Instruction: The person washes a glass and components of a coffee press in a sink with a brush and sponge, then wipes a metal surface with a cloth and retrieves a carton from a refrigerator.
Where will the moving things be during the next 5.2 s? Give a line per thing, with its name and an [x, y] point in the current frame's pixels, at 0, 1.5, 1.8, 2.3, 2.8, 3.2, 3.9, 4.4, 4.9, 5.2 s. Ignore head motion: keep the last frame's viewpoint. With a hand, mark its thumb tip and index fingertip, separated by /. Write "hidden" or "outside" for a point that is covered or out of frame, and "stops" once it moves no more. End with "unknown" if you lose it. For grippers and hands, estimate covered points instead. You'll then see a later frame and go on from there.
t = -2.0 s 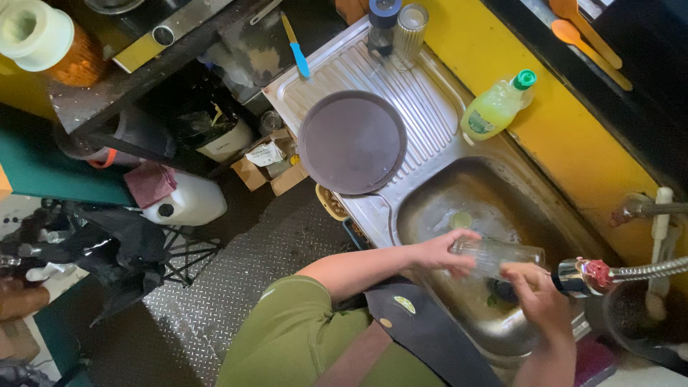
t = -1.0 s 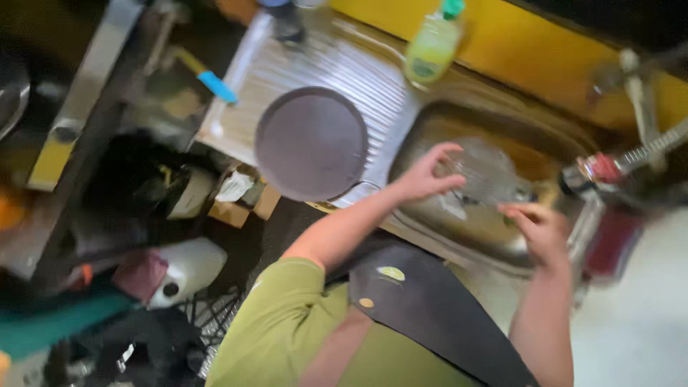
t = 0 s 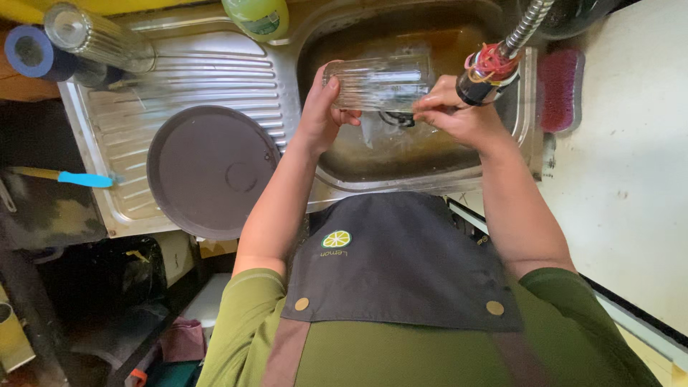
tall ribbed drinking glass: [378, 84] [321, 113] [316, 117] [353, 104] [358, 97] [367, 94] [372, 107] [354, 95] [379, 92] [399, 106]
left hand: [334, 79]/[345, 64] [272, 82]/[317, 57] [272, 84]/[322, 60] [297, 85]/[324, 56] [315, 85]/[326, 61] [328, 85]/[331, 59] [340, 92]/[342, 67] [319, 83]/[324, 59] [332, 84]/[340, 56] [363, 108]/[364, 76]
right hand: [416, 118]/[417, 105] [438, 106]/[433, 117] [423, 118]/[415, 111] [416, 160]/[404, 122] [382, 143]/[355, 117] [385, 158]/[363, 115] [381, 154]/[363, 122] [387, 146]/[387, 134] [435, 104]/[430, 75] [438, 101]/[426, 77]

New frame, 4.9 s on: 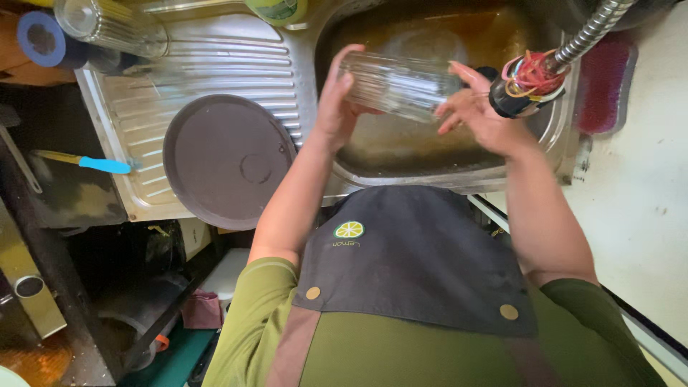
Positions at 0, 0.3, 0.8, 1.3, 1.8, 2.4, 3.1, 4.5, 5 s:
tall ribbed drinking glass: [398, 86] [418, 101] [427, 100] [420, 118] [370, 92] [443, 86] [453, 114] [153, 31] [166, 28]
glass coffee press carafe with black frame: [426, 88] [426, 88] [426, 88] [426, 88] [426, 88] [426, 88] [426, 88] [425, 91] [437, 112]
left hand: [349, 77]/[358, 47] [380, 102]/[382, 68] [386, 107]/[382, 70] [380, 92]/[398, 92] [364, 112]/[358, 88] [379, 91]/[371, 61] [413, 121]/[407, 81] [161, 52]/[116, 7] [350, 141]/[344, 101]
right hand: [457, 100]/[453, 69] [460, 98]/[448, 71] [468, 107]/[454, 74] [464, 110]/[445, 89] [454, 94]/[445, 86] [484, 92]/[469, 64] [486, 97]/[475, 78] [424, 124]/[444, 66] [456, 108]/[466, 67]

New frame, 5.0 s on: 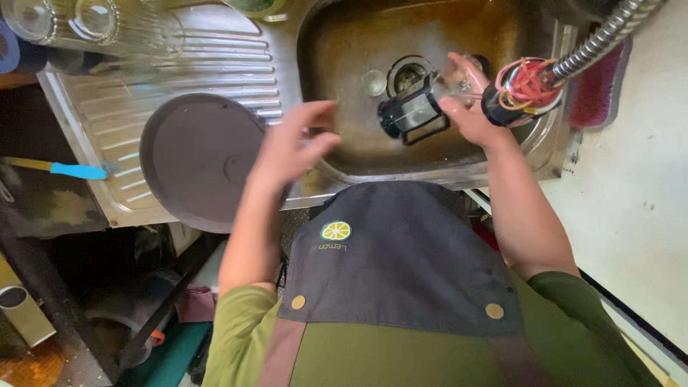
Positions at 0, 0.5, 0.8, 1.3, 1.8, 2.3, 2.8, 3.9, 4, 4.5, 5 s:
glass coffee press carafe with black frame: [421, 108] [436, 96] [450, 91] [452, 74] [468, 56] [475, 84] [446, 86] [428, 96] [416, 106] [199, 86] [191, 32]
small clear shot glass: [373, 82] [373, 82] [373, 82] [373, 82] [373, 82] [373, 82] [373, 82] [373, 82] [373, 82] [373, 82] [391, 112]
left hand: [333, 141]/[325, 100] [439, 118]/[441, 69] [454, 84]/[465, 60] [402, 74]/[412, 51] [443, 58]/[439, 26] [451, 118]/[449, 55] [425, 115]/[411, 58] [396, 143]/[374, 82] [391, 146]/[370, 87] [208, 103]/[186, 65] [197, 51]/outside
right hand: [442, 102]/[451, 59] [467, 75]/[441, 69] [469, 86]/[442, 87] [504, 62]/[513, 17] [543, 47]/[547, 9] [547, 59]/[535, 15] [487, 79]/[500, 39] [439, 103]/[457, 54] [443, 102]/[444, 62] [392, 119]/[390, 92] [402, 121]/[403, 115]

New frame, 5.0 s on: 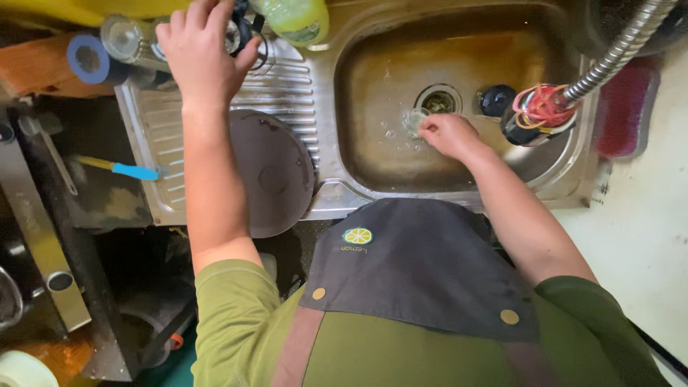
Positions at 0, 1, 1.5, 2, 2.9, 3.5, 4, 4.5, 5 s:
glass coffee press carafe with black frame: [243, 38] [232, 19] stops
small clear shot glass: [415, 123] [465, 103] [332, 73] [284, 37] [287, 46] stops
coffee press plunger with black lid: [497, 100] [497, 100] [497, 100] [497, 100] [461, 108] [468, 95] [464, 97] [463, 95] [469, 95]
left hand: [247, 53]/[230, 7] [456, 142]/[468, 92] [352, 96]/[341, 64] [299, 77]/[282, 47] [454, 132]/[467, 86] [457, 127]/[457, 79] [455, 128]/[452, 82] [451, 127]/[454, 77] [459, 125]/[457, 78]
right hand: [425, 133]/[426, 128] [485, 110]/[463, 115] [501, 108]/[506, 95] [454, 133]/[449, 123] [461, 124]/[469, 88] [476, 114]/[486, 88] [471, 111]/[481, 85] [507, 102]/[498, 75] [475, 115]/[484, 88]

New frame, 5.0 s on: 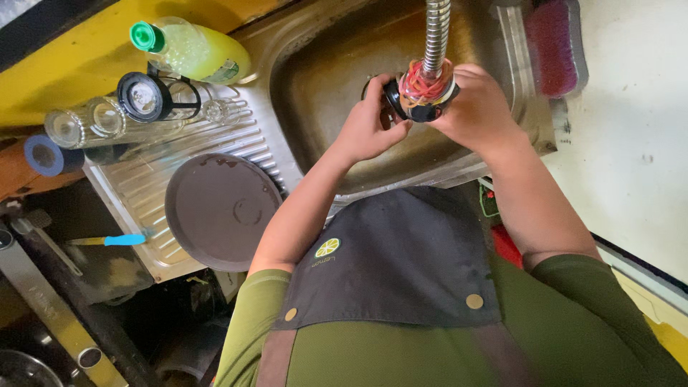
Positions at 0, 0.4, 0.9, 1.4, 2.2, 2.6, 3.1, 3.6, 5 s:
coffee press plunger with black lid: [398, 99] [393, 99] [389, 95] [417, 75] [380, 97] [371, 103] [375, 106] [361, 114] hidden
left hand: [407, 123]/[393, 78] [402, 122]/[386, 80] [397, 120]/[384, 72] [384, 95]/[381, 57] [353, 87]/[388, 93] [354, 98]/[367, 77] [393, 116]/[369, 72] [369, 139]/[344, 101] unknown
right hand: [416, 112]/[415, 86] [402, 106]/[411, 81] [404, 110]/[405, 63] [445, 85]/[454, 34] [396, 93]/[393, 73] [399, 66]/[390, 61] [417, 76]/[396, 76] [394, 68]/[362, 81] [390, 61]/[387, 62]

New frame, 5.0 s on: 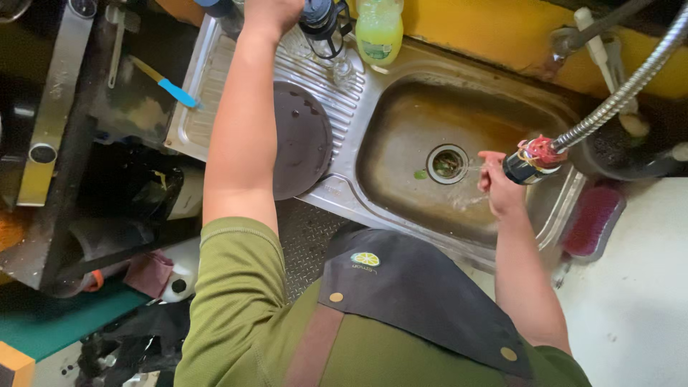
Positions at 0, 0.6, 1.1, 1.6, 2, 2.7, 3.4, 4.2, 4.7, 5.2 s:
right hand: [488, 156]/[483, 155] [551, 63]/[540, 80] [559, 75]/[539, 84] [502, 173]/[505, 183] [412, 238]/[433, 213] outside outside [580, 383]/[582, 385] outside outside

